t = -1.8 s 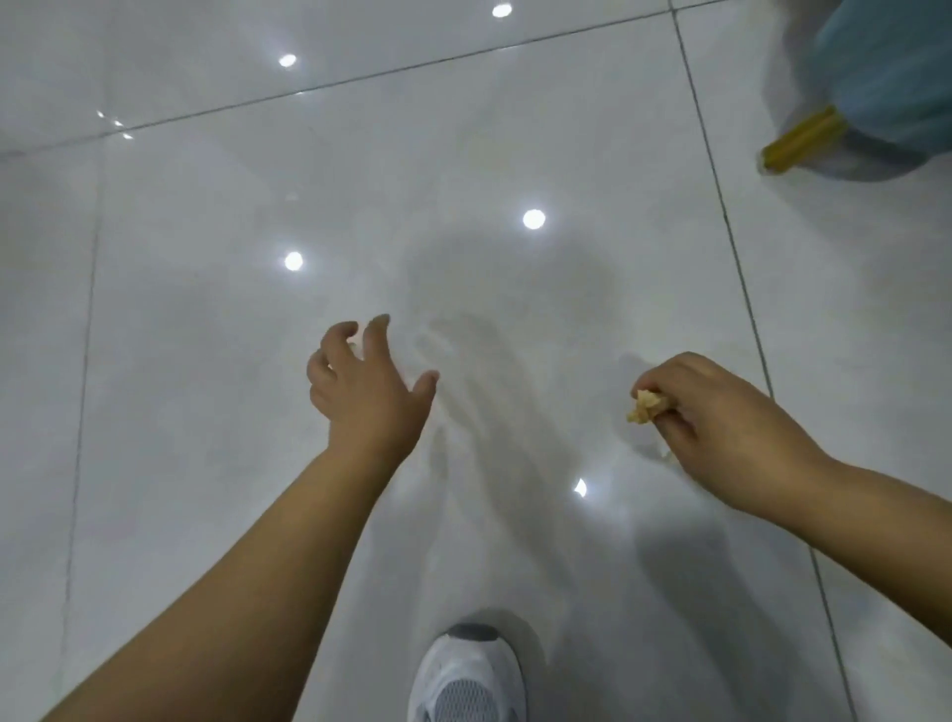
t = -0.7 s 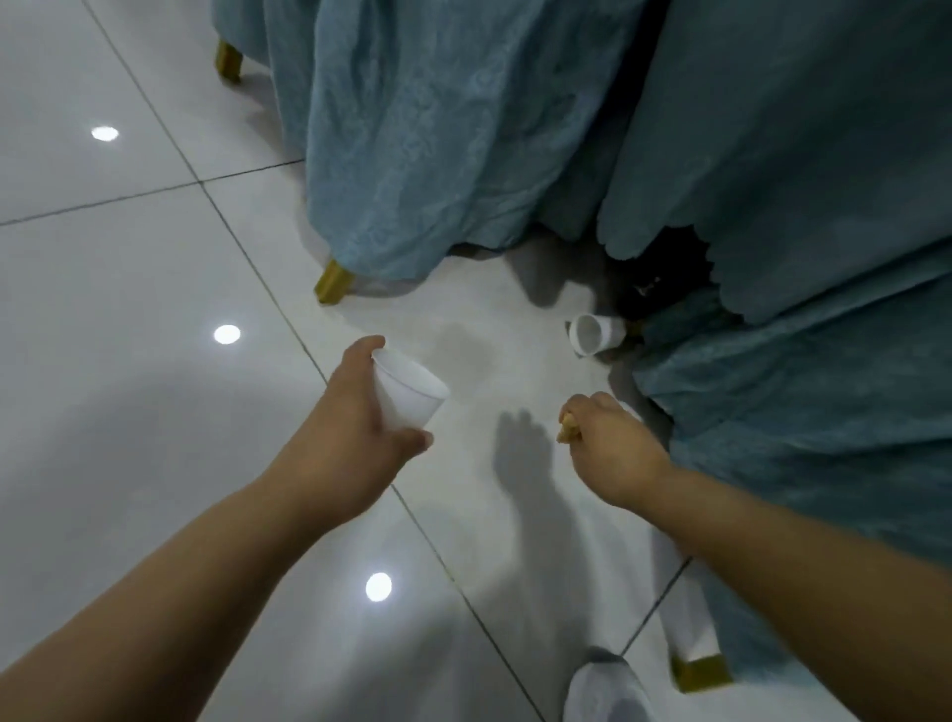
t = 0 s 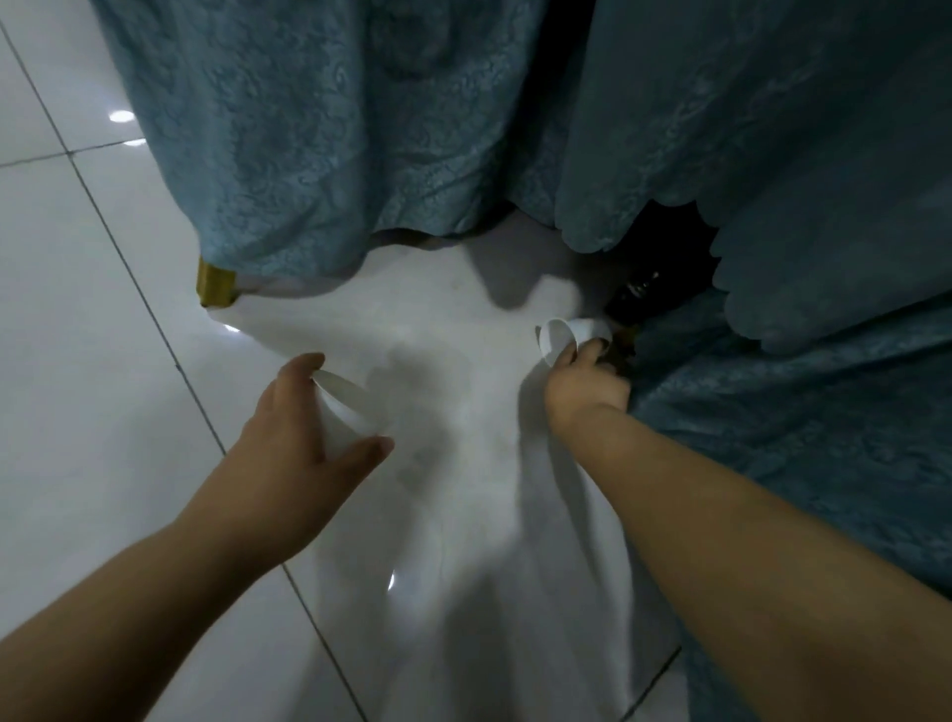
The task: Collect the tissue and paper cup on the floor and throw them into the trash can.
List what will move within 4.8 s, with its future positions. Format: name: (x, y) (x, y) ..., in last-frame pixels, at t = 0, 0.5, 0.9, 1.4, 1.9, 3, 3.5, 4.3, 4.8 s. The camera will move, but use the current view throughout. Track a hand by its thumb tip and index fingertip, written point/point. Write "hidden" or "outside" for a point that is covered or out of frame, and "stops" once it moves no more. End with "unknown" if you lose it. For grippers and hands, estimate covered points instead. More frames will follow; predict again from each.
crumpled stained tissue: (469, 451) (455, 423) (213, 520) outside hidden hidden hidden hidden hidden
white disposable cup: (345, 414) (134, 530) outside hidden hidden hidden hidden hidden hidden
white disposable cup: (571, 339) (434, 400) (52, 474) outside hidden hidden hidden hidden hidden
left hand: (390, 435)/(318, 340) (264, 516)/(191, 396) (170, 557)/(70, 403) outside unknown
right hand: (574, 378)/(578, 334) (437, 416)/(466, 401) (131, 462)/(170, 492) outside unknown

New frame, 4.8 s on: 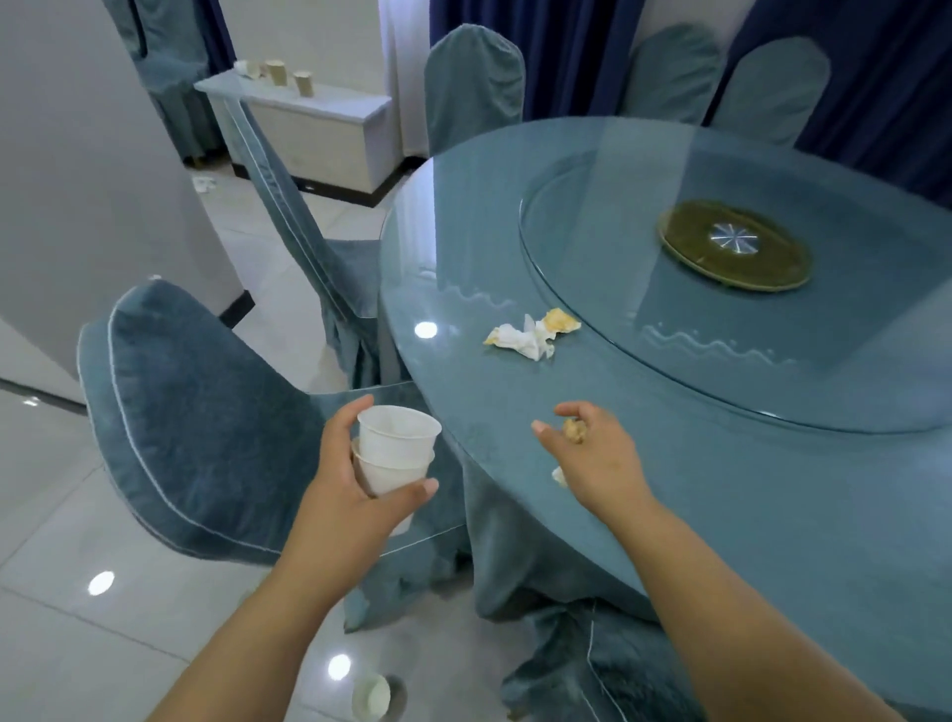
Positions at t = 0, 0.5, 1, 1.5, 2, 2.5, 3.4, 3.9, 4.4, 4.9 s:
white disposable cup: (390, 478) (412, 364) (405, 361) (340, 456) (239, 712) outside outside outside (197, 720) hidden
white disposable cup: (397, 438) (420, 339) (412, 338) (353, 421) (252, 661) outside outside outside (190, 707) (206, 619)
white and yellow crumpled tissue: (533, 333) (533, 333) (514, 342) (495, 448) (428, 661) outside (387, 700) (344, 672) (301, 643) (291, 603)
brown paper cup: (372, 697) (372, 697) (372, 697) (372, 697) (372, 697) (372, 697) (372, 697) (372, 698) (293, 659) (270, 575)
left hand: (431, 478)/(371, 395) (439, 371)/(405, 311) (431, 371)/(400, 315) (379, 461)/(340, 384) (283, 716)/(236, 620) outside outside/(263, 713) outside/(258, 720) (210, 708)/(182, 693) (229, 620)/(194, 609)
right hand: (537, 419)/(551, 406) (507, 340)/(555, 316) (515, 348)/(525, 329) (485, 448)/(496, 433) (411, 674)/(418, 648) outside (374, 707)/(392, 681) (377, 687)/(384, 680) (293, 643)/(299, 636) (273, 560)/(273, 551)

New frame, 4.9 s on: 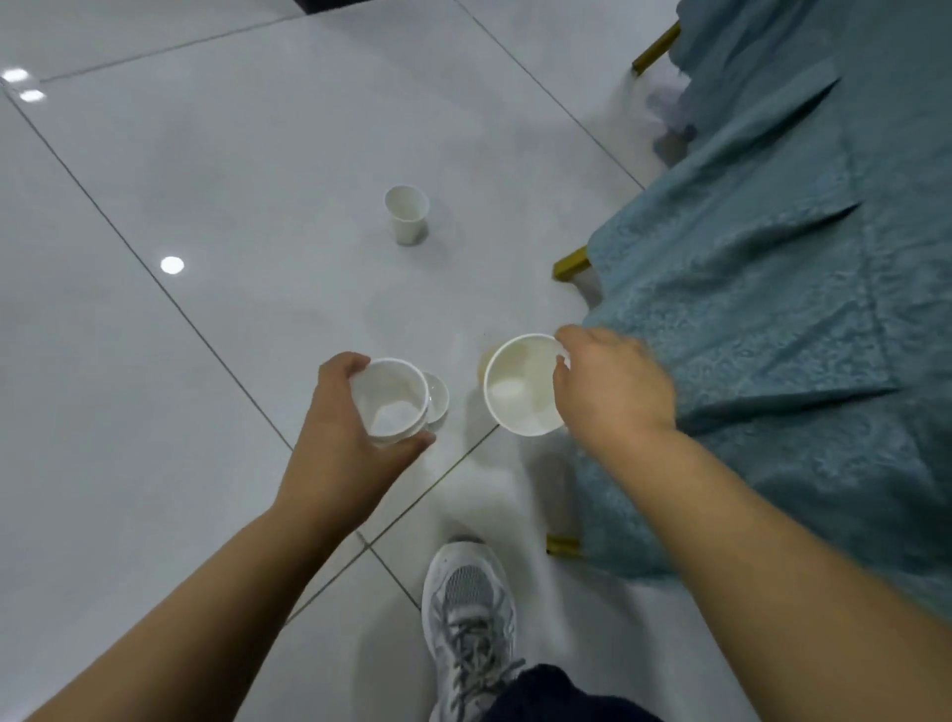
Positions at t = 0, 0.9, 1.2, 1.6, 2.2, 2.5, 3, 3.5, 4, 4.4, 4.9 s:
white disposable cup: (390, 399) (425, 355) (380, 211) (404, 143) (417, 210) (402, 189) outside hidden hidden hidden hidden
white and yellow crumpled tissue: (580, 479) (553, 321) (555, 246) (553, 228) (538, 235) (539, 212) outside hidden hidden hidden hidden
brown paper cup: (524, 383) (511, 337) (509, 259) (513, 236) (502, 243) (495, 220) outside hidden hidden hidden hidden
left hand: (436, 432)/(372, 358) (441, 384)/(413, 319) (407, 244)/(361, 162) (425, 167)/(389, 101) (423, 233)/(412, 183) (414, 215)/(398, 159) outside unknown
right hand: (570, 357)/(562, 339) (544, 305)/(541, 301) (545, 229)/(541, 234) (541, 217)/(540, 222) (529, 225)/(529, 230) (527, 197)/(525, 202) outside unknown

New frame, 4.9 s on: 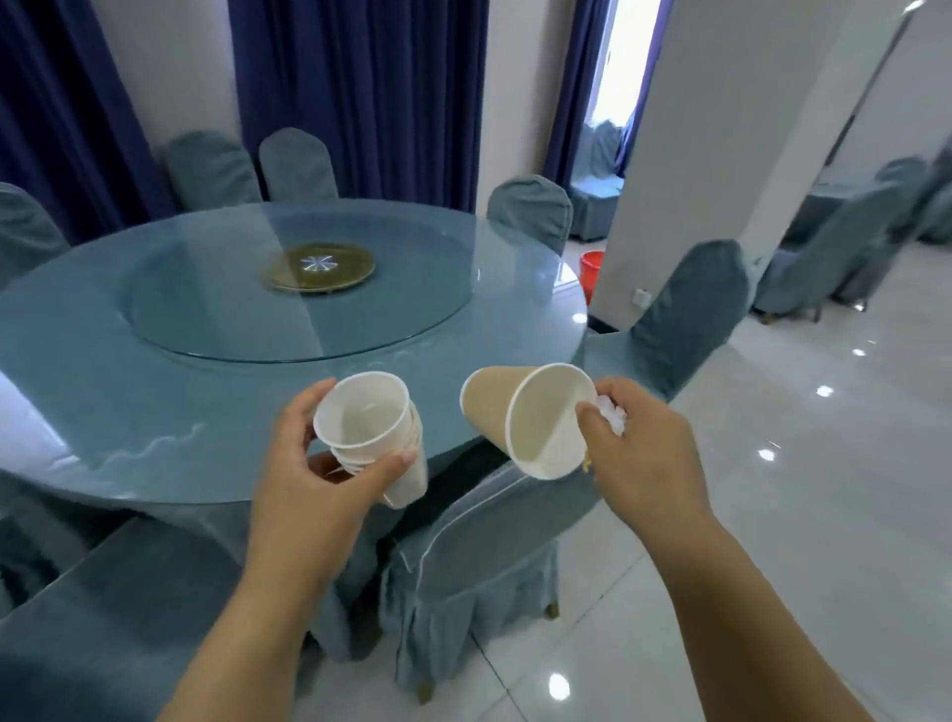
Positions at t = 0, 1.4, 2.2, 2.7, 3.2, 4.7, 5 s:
white disposable cup: (375, 456) (863, 254) (803, 201) (746, 191) (677, 186) hidden hidden
white disposable cup: (364, 417) (860, 240) (801, 192) (742, 184) (673, 180) (551, 156) (568, 168)
white and yellow crumpled tissue: (611, 415) (901, 314) (828, 255) (739, 235) (667, 225) (579, 208) (602, 222)
brown paper cup: (533, 417) (837, 326) (786, 271) (709, 256) (647, 246) (566, 221) (589, 232)
white disposable cup: (393, 475) (868, 261) (806, 205) (749, 195) (680, 188) hidden hidden
white disposable cup: (405, 490) (863, 271) (803, 213) (746, 203) (678, 196) (553, 167) (568, 178)
left hand: (413, 456)/(346, 382) (873, 258)/(857, 226) (811, 203)/(796, 182) (752, 194)/(737, 178) (680, 188)/(671, 175) (557, 160)/(548, 154) (573, 171)/(567, 166)
right hand: (585, 397)/(577, 395) (930, 269)/(921, 271) (845, 216)/(838, 217) (765, 200)/(758, 203) (687, 191)/(680, 193) (577, 173)/(576, 176) (598, 183)/(596, 183)

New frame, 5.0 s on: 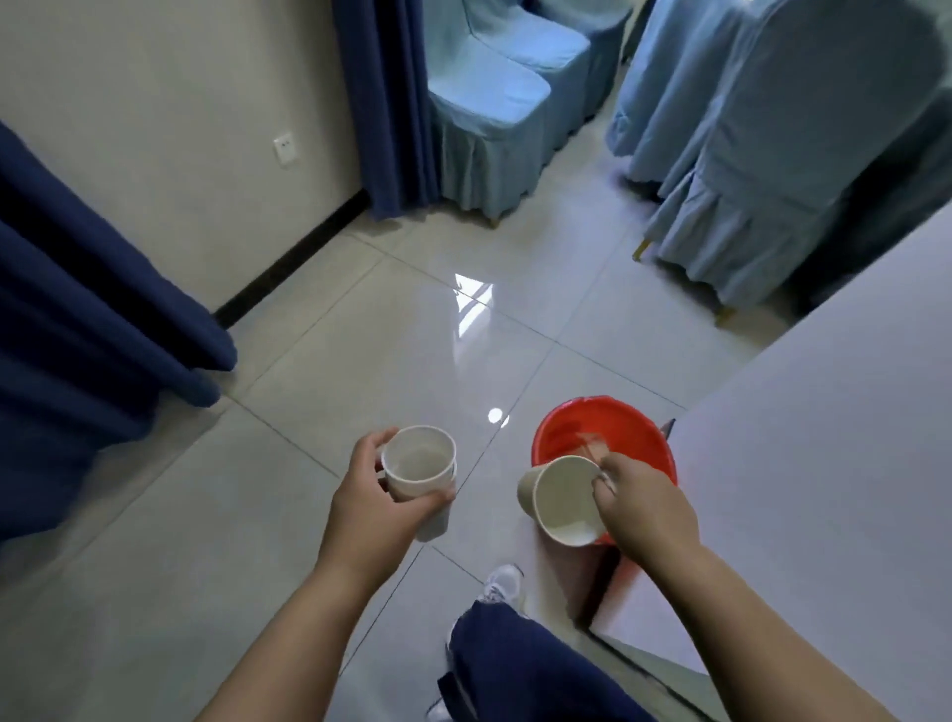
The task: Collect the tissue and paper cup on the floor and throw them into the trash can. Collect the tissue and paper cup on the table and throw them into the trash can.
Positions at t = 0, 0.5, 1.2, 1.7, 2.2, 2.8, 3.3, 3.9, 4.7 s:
white disposable cup: (419, 460) (569, 400) hidden hidden hidden hidden hidden hidden hidden
white and yellow crumpled tissue: (607, 481) (652, 512) (628, 528) (625, 503) (625, 503) (625, 503) (625, 503) hidden hidden
brown paper cup: (562, 499) (610, 514) (597, 492) (597, 492) (597, 492) (597, 492) (597, 492) hidden hidden
left hand: (452, 492)/(403, 430) (587, 426)/(567, 380) (597, 437)/(599, 417) (595, 430)/(596, 413) (629, 435)/(630, 424) outside outside unknown
right hand: (603, 470)/(595, 479) (668, 452)/(656, 452) (639, 452)/(644, 464) (628, 451)/(636, 456) (647, 456)/(644, 457) outside outside unknown

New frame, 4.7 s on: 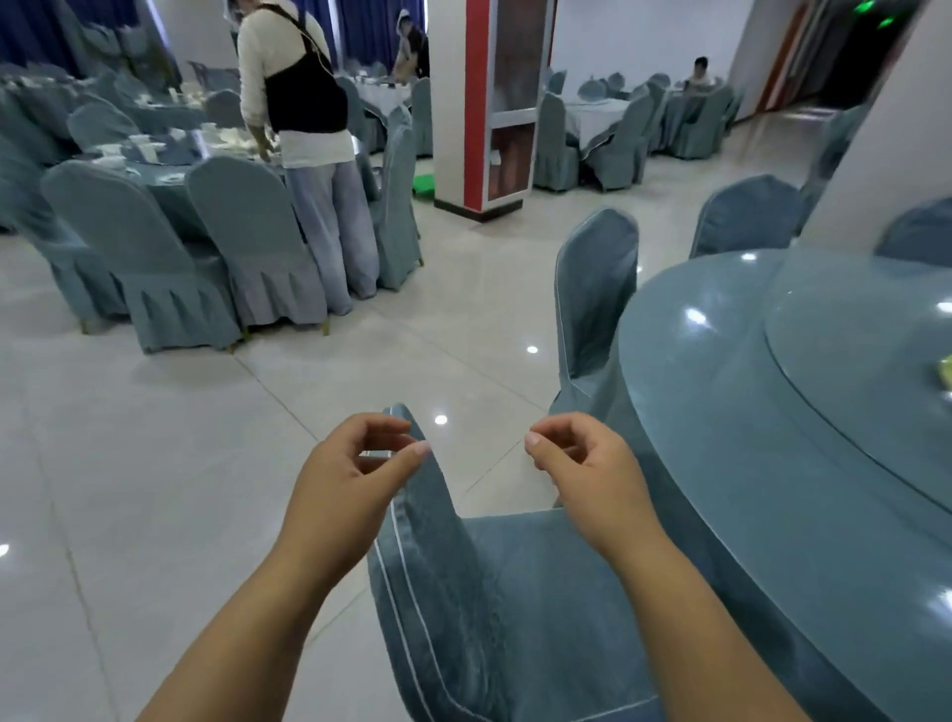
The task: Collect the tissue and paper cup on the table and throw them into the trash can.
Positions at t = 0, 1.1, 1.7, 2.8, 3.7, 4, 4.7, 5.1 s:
left hand: (423, 441)/(414, 426) (405, 211)/(406, 205) (459, 148)/(462, 144) (590, 116)/(591, 114) (672, 109)/(674, 109) (704, 104)/(707, 104) (750, 105)/(752, 105) (769, 113)/(769, 112)
right hand: (530, 433)/(530, 434) (483, 257)/(479, 260) (507, 187)/(503, 189) (613, 137)/(610, 139) (689, 125)/(687, 126) (721, 114)/(721, 116) (759, 114)/(759, 115) (780, 121)/(779, 121)

